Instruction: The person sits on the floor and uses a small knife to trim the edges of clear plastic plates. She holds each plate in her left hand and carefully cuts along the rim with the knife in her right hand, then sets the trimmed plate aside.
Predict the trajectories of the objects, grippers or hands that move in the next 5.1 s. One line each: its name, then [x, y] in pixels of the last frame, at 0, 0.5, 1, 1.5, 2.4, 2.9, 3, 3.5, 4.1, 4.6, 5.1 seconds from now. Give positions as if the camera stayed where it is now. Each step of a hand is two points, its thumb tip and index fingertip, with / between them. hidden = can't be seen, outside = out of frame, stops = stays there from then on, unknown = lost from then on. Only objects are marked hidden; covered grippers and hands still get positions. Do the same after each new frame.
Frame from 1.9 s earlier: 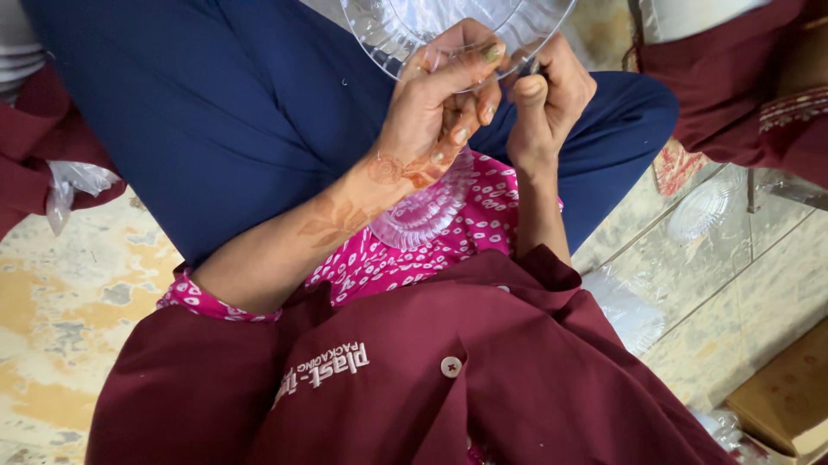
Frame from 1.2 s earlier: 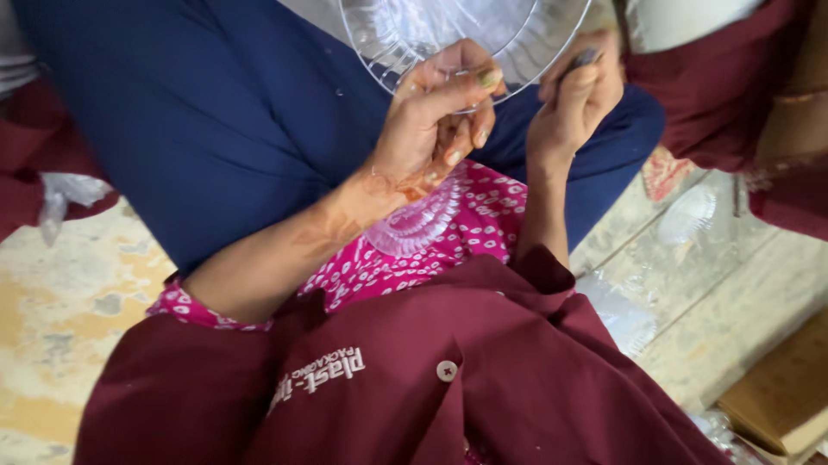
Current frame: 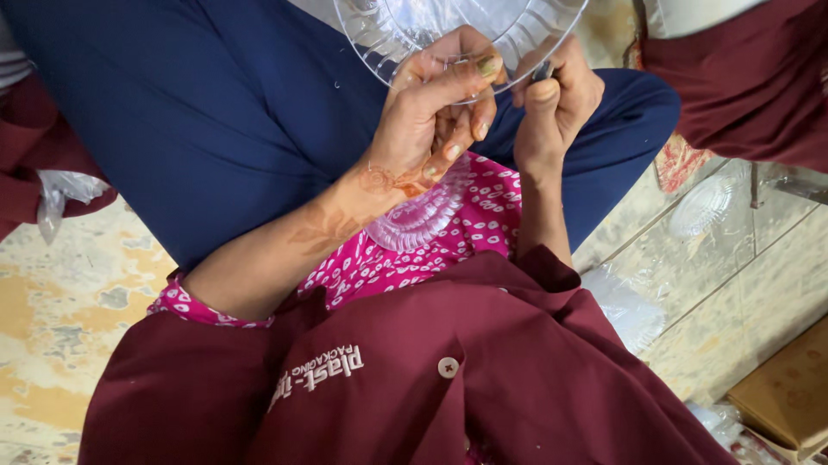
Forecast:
small dark knife: [542, 71] [547, 56] [552, 70] [542, 47] [566, 49] [581, 50] [576, 51] [574, 44] [560, 55] [519, 71] [562, 48]
left hand: [481, 61]/[491, 78] [484, 67]/[492, 80] [472, 59]/[480, 73] [479, 66]/[486, 80] [489, 75]/[493, 93] [487, 67]/[487, 81] [488, 69]/[489, 79] [487, 71]/[487, 83] [479, 65]/[477, 85] [475, 56]/[473, 82] [481, 54]/[475, 72]
right hand: [550, 88]/[523, 81] [570, 63]/[549, 58] [565, 83]/[537, 82] [563, 50]/[543, 58] [581, 42]/[552, 50] [618, 53]/[554, 45] [620, 50]/[554, 41] [599, 52]/[558, 20] [513, 91]/[542, 72] [476, 84]/[521, 87] [525, 78]/[545, 56]

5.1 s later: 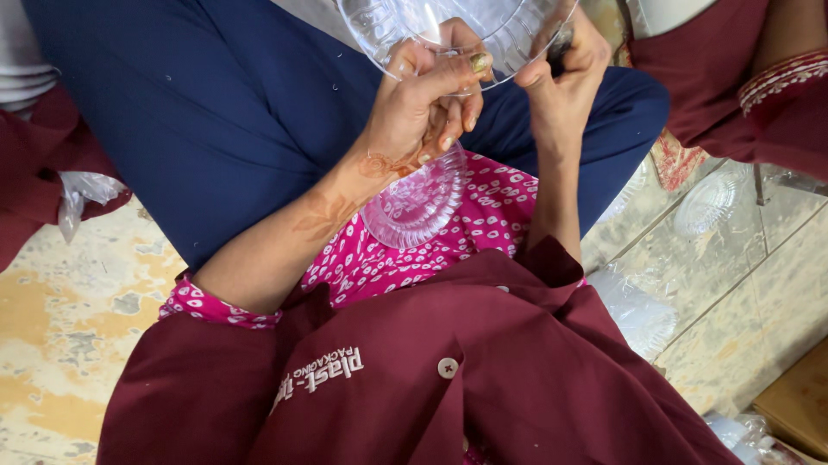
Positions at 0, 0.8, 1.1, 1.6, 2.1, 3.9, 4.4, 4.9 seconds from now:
large clear plastic plate: [458, 21] outside outside outside outside hidden [401, 66] [384, 26]
small dark knife: [558, 52] [456, 60] [529, 38] [551, 46] [539, 72] hidden hidden hidden
left hand: [479, 58]/[475, 76] [395, 58]/[396, 66] [408, 52]/[407, 56] [428, 53]/[427, 62] [430, 40]/[430, 50] [386, 55]/[406, 89] [424, 72]/[423, 93] [407, 47]/[423, 45]
right hand: [523, 81]/[541, 61] [423, 74]/[431, 53] [490, 32]/[489, 33] [516, 30]/[511, 38] [511, 49]/[507, 58] unknown

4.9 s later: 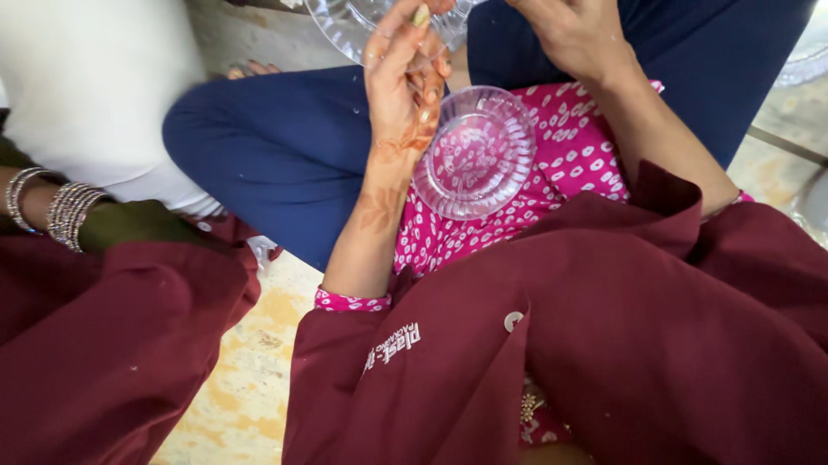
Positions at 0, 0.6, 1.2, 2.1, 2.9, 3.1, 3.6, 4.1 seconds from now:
large clear plastic plate: [388, 15] outside outside outside [403, 1] outside outside outside
left hand: [416, 20]/[435, 3] [469, 39]/[494, 37] [410, 19]/[433, 7] [424, 37]/outside [422, 31]/outside [428, 31]/outside [473, 57]/[496, 31] [457, 17]/outside
right hand: outside/[518, 1] outside outside outside [471, 6]/[474, 9] outside outside outside

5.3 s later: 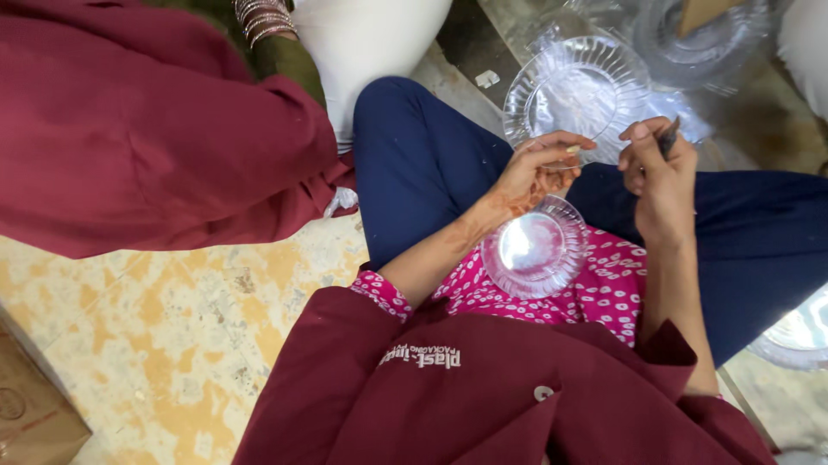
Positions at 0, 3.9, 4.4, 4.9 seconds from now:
large clear plastic plate: [577, 101] hidden hidden [556, 168]
left hand: [572, 145]/[589, 140] [574, 197]/[579, 221] [572, 173]/[587, 192] [571, 165]/[577, 183]

